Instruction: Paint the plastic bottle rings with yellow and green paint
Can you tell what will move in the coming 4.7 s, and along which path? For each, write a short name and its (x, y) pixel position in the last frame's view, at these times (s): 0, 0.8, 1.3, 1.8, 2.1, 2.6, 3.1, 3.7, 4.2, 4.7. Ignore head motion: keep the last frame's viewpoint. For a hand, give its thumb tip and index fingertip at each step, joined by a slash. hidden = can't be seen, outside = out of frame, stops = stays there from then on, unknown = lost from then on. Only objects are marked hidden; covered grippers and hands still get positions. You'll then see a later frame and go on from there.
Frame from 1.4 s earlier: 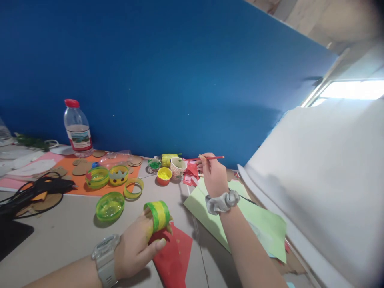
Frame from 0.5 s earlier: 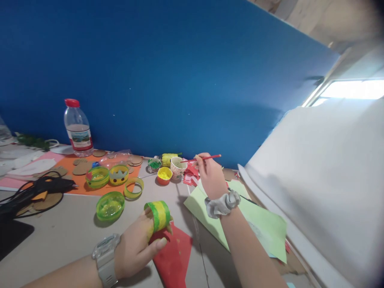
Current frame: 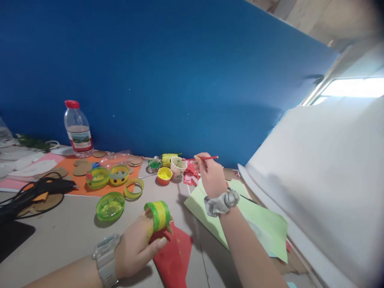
red-handled paintbrush: (200, 159) (191, 164) (193, 162) (190, 165) (189, 164) (200, 159) (201, 160) (200, 160) (199, 160) (197, 162)
right hand: (195, 158)/(195, 159) (182, 166)/(183, 164) (188, 162)/(188, 162) (182, 166)/(182, 161) (182, 166)/(182, 162) (192, 159)/(191, 159) (192, 160)/(194, 160) (188, 165)/(189, 158) (186, 169)/(188, 160) (184, 172)/(185, 163)

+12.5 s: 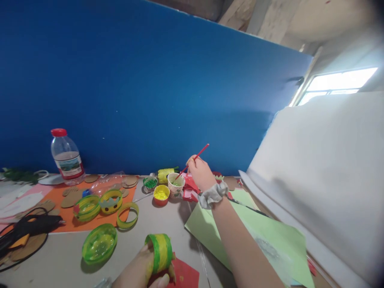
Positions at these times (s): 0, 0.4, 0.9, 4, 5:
left hand: (171, 260)/(181, 275) (172, 274)/(176, 285) (169, 262)/(181, 275) (172, 276)/(178, 285) (173, 277)/(180, 287)
right hand: (183, 161)/(185, 160) (188, 158)/(190, 156) (183, 164)/(184, 162) (182, 167)/(182, 166) (178, 170)/(180, 168)

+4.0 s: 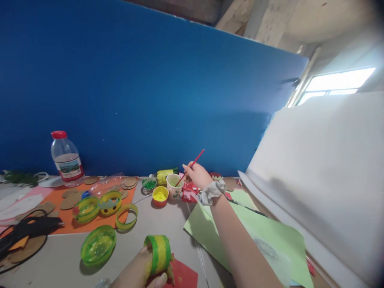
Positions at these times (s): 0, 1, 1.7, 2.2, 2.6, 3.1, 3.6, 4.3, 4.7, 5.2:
red-handled paintbrush: (190, 167) (187, 168) (184, 167) (183, 168) (182, 168) (182, 168) (175, 172) (179, 164) (187, 160) (189, 159)
left hand: (169, 275)/(175, 285) (170, 276)/(177, 286) (167, 268)/(176, 284) (165, 277)/(169, 282) (166, 271)/(176, 275) (167, 276)/(171, 287) (164, 274)/(166, 279) stops
right hand: (180, 167)/(181, 167) (177, 170)/(178, 168) (174, 170)/(176, 168) (175, 169)/(178, 166) (174, 169)/(177, 167) (172, 172)/(175, 168) (167, 177)/(170, 174) (170, 170)/(173, 168) (177, 162)/(180, 162) (178, 161)/(180, 160)

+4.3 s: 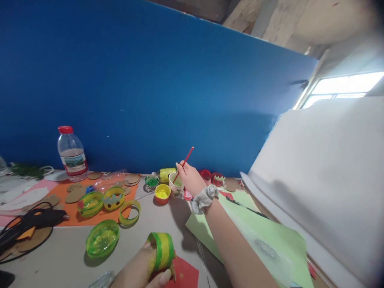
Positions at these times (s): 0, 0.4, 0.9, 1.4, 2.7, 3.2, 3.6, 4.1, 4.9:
red-handled paintbrush: (184, 163) (192, 160) (194, 159) (192, 161) (190, 161) (188, 161) (189, 163) (189, 168) (195, 189)
wide green and yellow striped plastic ring: (162, 250) (162, 250) (162, 251) (161, 251) (161, 252) (163, 252) (162, 252) (162, 251) (146, 239)
left hand: (167, 272)/(169, 278) (168, 271)/(170, 275) (167, 274)/(169, 276) (165, 273)/(169, 276) (165, 271)/(170, 273) (165, 274)/(169, 275) (167, 268)/(169, 275) (169, 268)/(172, 276) (132, 252)/(163, 249)
right hand: (174, 169)/(176, 167) (182, 161)/(184, 161) (183, 161)/(185, 159) (182, 163)/(185, 163) (182, 161)/(183, 162) (180, 162)/(182, 163) (179, 164)/(182, 164) (179, 170)/(181, 172) (175, 193)/(183, 213)

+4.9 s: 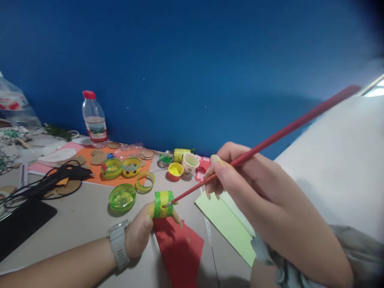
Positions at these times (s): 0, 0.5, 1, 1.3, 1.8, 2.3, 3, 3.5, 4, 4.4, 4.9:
red-handled paintbrush: (241, 159) (235, 160) (246, 160) (241, 147) (255, 151) (175, 200) (223, 231) (220, 224) (219, 222) (217, 220) (212, 223)
wide green and yellow striped plastic ring: (164, 204) (165, 204) (166, 205) (165, 205) (160, 196) (148, 192) (155, 194) stops
left hand: (152, 211)/(177, 215) (160, 206)/(177, 217) (162, 205)/(178, 225) (162, 207)/(180, 225) (156, 200)/(173, 204) (148, 192)/(162, 197) (157, 196)/(172, 198) (170, 195)/(176, 196) (170, 196)/(177, 199) (170, 197)/(176, 202) (168, 196)/(172, 203)
right hand: (214, 161)/(220, 183) (206, 165)/(213, 182) (246, 140)/(240, 165) (245, 127)/(246, 141) (252, 136)/(251, 157) (167, 194)/(178, 214) (208, 224)/(210, 240) (209, 218)/(213, 236) (207, 216)/(213, 233) (206, 214)/(210, 229) (201, 218)/(203, 228)

